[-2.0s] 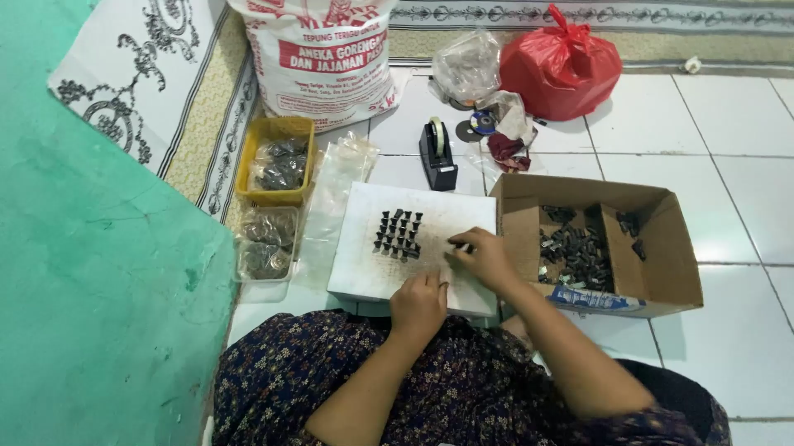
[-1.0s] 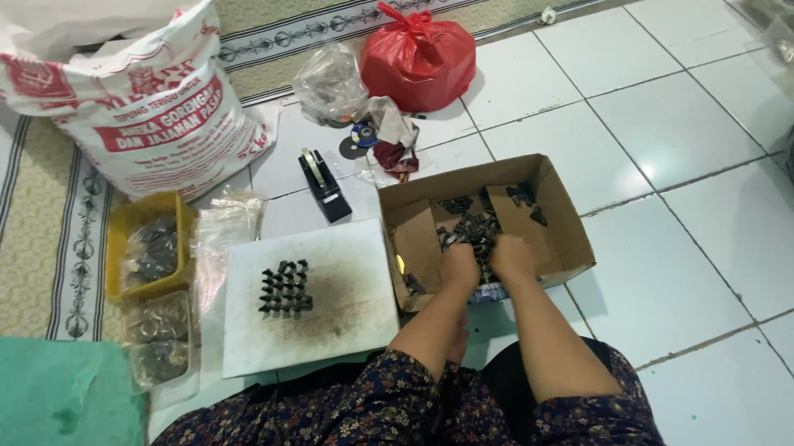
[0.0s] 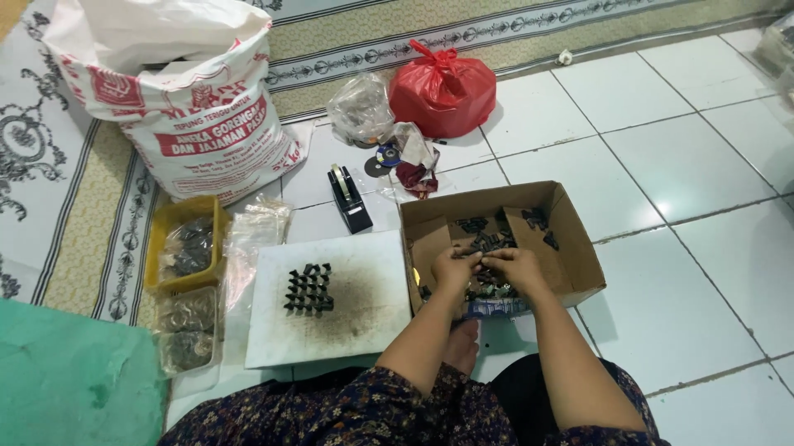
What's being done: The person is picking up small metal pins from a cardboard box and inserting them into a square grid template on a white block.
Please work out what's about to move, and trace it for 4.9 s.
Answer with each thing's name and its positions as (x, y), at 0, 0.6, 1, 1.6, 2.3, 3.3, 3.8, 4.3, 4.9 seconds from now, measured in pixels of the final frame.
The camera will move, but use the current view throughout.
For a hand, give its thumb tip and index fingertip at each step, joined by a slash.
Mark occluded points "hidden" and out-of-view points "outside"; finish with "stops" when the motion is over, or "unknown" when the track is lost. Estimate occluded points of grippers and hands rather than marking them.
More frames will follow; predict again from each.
small dark metal pin: (478, 255) (471, 275) (461, 300) (402, 337) (398, 349) (336, 291) (340, 283) (342, 271) (342, 271)
left hand: (479, 256)/(469, 254) (465, 280)/(462, 276) (445, 304)/(444, 297) (404, 327)/(406, 322) (399, 344)/(397, 337) (325, 314)/(328, 306) (324, 311)/(333, 297) (431, 283)/(436, 274) (471, 283)/(479, 266)
right hand: (487, 262)/(490, 258) (472, 272)/(471, 269) (462, 277)/(462, 271) (410, 319)/(411, 315) (409, 342)/(410, 334) (347, 289)/(349, 279) (350, 290)/(348, 278) (515, 269)/(516, 258) (498, 265)/(499, 270)

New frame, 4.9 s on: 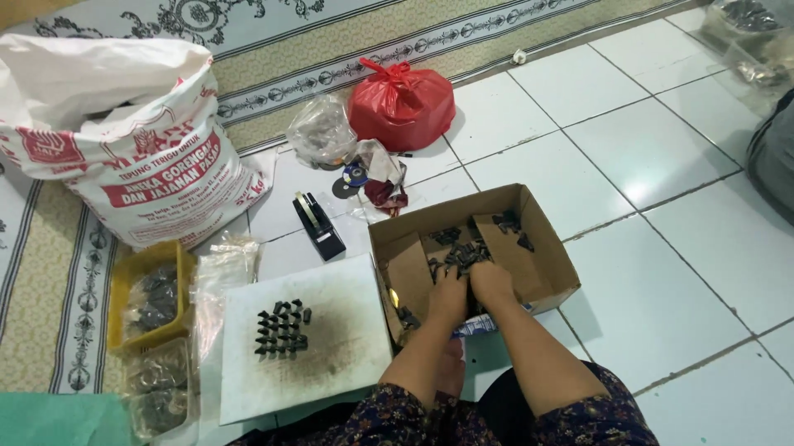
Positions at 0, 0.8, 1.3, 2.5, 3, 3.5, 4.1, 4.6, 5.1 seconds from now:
small dark metal pin: hidden hidden hidden hidden (457, 268) (391, 350) (379, 359) stops
left hand: (453, 300)/(460, 281) (450, 281)/(443, 267) (445, 289)/(438, 275) (461, 302)/(456, 298) (445, 299)/(447, 276) (394, 360)/(388, 356) (375, 370)/(372, 360) (375, 370)/(370, 362) (373, 370)/(374, 355)
right hand: (479, 277)/(480, 282) (459, 269)/(461, 256) (465, 270)/(467, 260) (475, 274)/(474, 274) (464, 266)/(465, 256) (398, 350)/(399, 350) (387, 354)/(388, 358) (382, 355)/(381, 360) (386, 350)/(388, 357)

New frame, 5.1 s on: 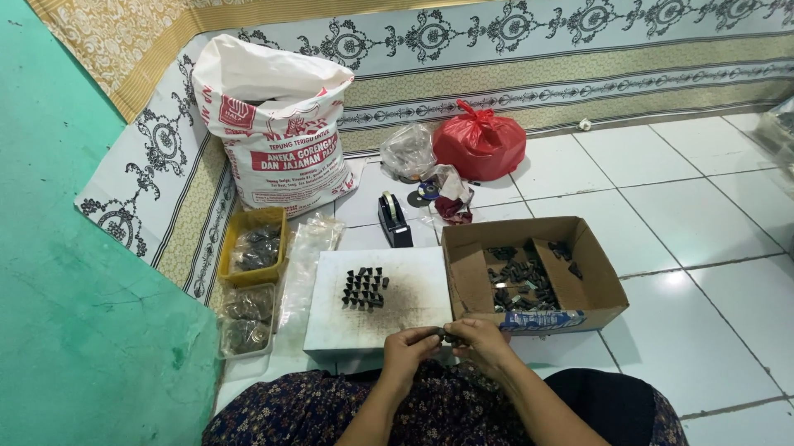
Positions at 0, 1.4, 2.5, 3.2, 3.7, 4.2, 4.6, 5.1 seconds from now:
small dark metal pin: (443, 334) (447, 336) (434, 320) (434, 333) (438, 339) (418, 318) (393, 287) hidden
left hand: (435, 341)/(436, 330) (438, 341)/(440, 336) (428, 326)/(433, 319) (429, 335)/(431, 327) (433, 343)/(433, 334) (410, 324)/(411, 318) (366, 303)/(361, 295) (398, 295)/(399, 283)
right hand: (449, 327)/(449, 334) (450, 330)/(449, 336) (441, 318)/(441, 314) (442, 333)/(441, 333) (445, 338)/(440, 337) (425, 328)/(419, 319) (395, 291)/(394, 285) (434, 269)/(431, 256)

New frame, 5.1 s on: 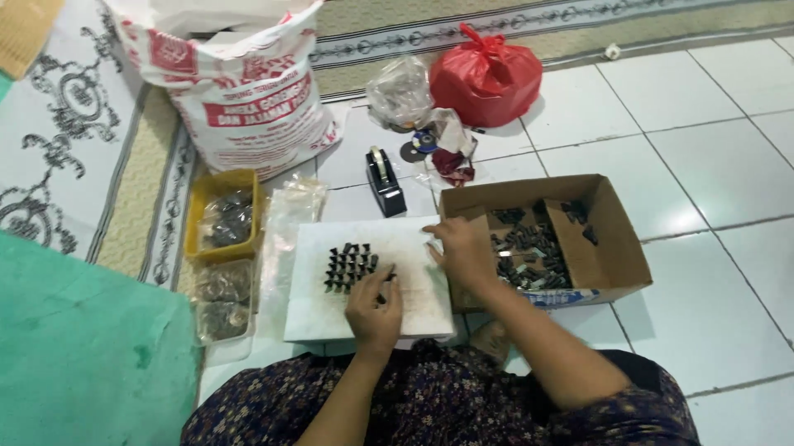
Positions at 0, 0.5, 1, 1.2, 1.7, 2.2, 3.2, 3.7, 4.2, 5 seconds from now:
small dark metal pin: hidden hidden hidden hidden hidden hidden (508, 255) (495, 254) (485, 274) (443, 301)
left hand: (391, 280)/(391, 267) (515, 272)/(515, 266) (493, 278)/(497, 271) (498, 273)/(497, 268) (498, 270)/(497, 259) (499, 259)/(494, 249) (498, 267)/(497, 253) (500, 259)/(494, 254) (496, 284)/(488, 275) (442, 314)/(439, 305)
right hand: (431, 246)/(428, 232) (523, 287)/(523, 277) (524, 278)/(521, 264) (522, 265)/(524, 255) (524, 253)/(525, 246) (525, 252)/(525, 242) (517, 255)/(518, 250) (503, 259)/(503, 257) (495, 273)/(496, 267) (449, 305)/(447, 299)

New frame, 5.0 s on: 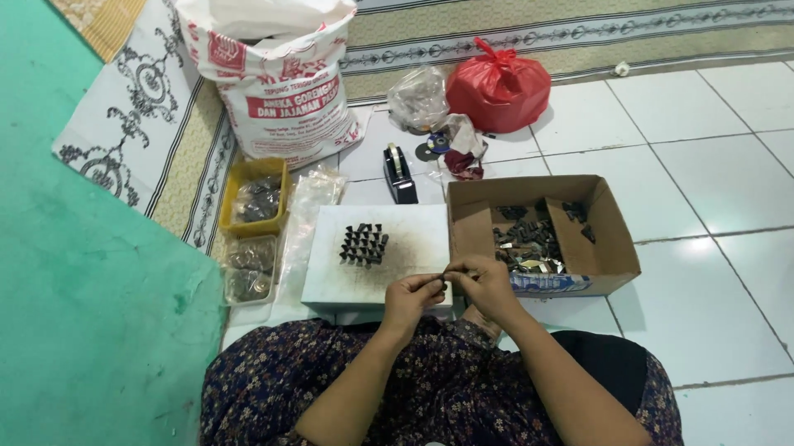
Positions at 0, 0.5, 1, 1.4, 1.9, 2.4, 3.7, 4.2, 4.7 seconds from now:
small dark metal pin: (443, 276) (416, 307) (421, 304) (421, 305) (412, 288) (393, 226) (387, 217) stops
left hand: (440, 284)/(438, 278) (412, 312)/(412, 305) (413, 306)/(412, 300) (415, 306)/(413, 301) (408, 288)/(404, 283) (376, 230)/(375, 222) (517, 232)/(519, 234) stops
right hand: (446, 276)/(445, 270) (425, 309)/(421, 304) (427, 303)/(426, 298) (425, 305)/(425, 300) (417, 289)/(417, 284) (397, 230)/(400, 222) (537, 243)/(530, 234) (532, 239)/(526, 235) (529, 242)/(527, 237)

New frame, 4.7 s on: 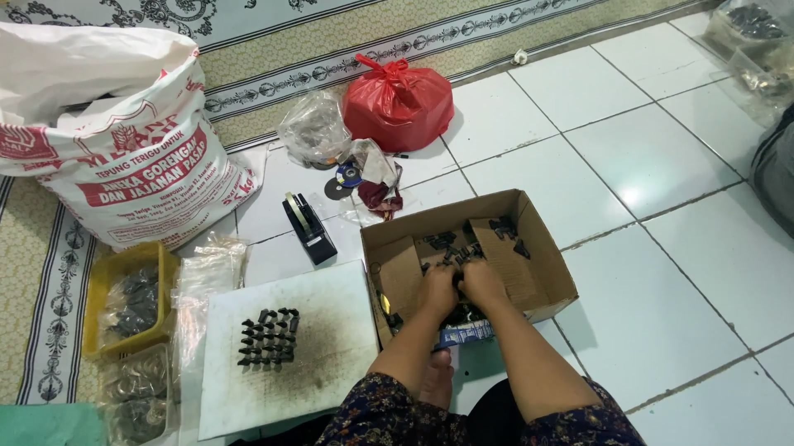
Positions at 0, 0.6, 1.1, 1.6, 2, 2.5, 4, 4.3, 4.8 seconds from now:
small dark metal pin: hidden (449, 297) (473, 290) (370, 378) (346, 404) (353, 417) (292, 356) (289, 350) (292, 360)
left hand: (447, 284)/(453, 276) (448, 303)/(444, 300) (441, 324)/(440, 324) (362, 388)/(368, 379) (351, 393)/(354, 387) (358, 396)/(360, 394) (286, 371)/(283, 362) (295, 370)/(287, 351) (371, 339)/(374, 334)
right hand: (467, 283)/(465, 276) (455, 295)/(457, 289) (473, 287)/(472, 285) (376, 378)/(380, 355) (363, 397)/(357, 382) (370, 407)/(358, 399) (311, 347)/(313, 336) (304, 348)/(303, 338) (428, 296)/(427, 283)

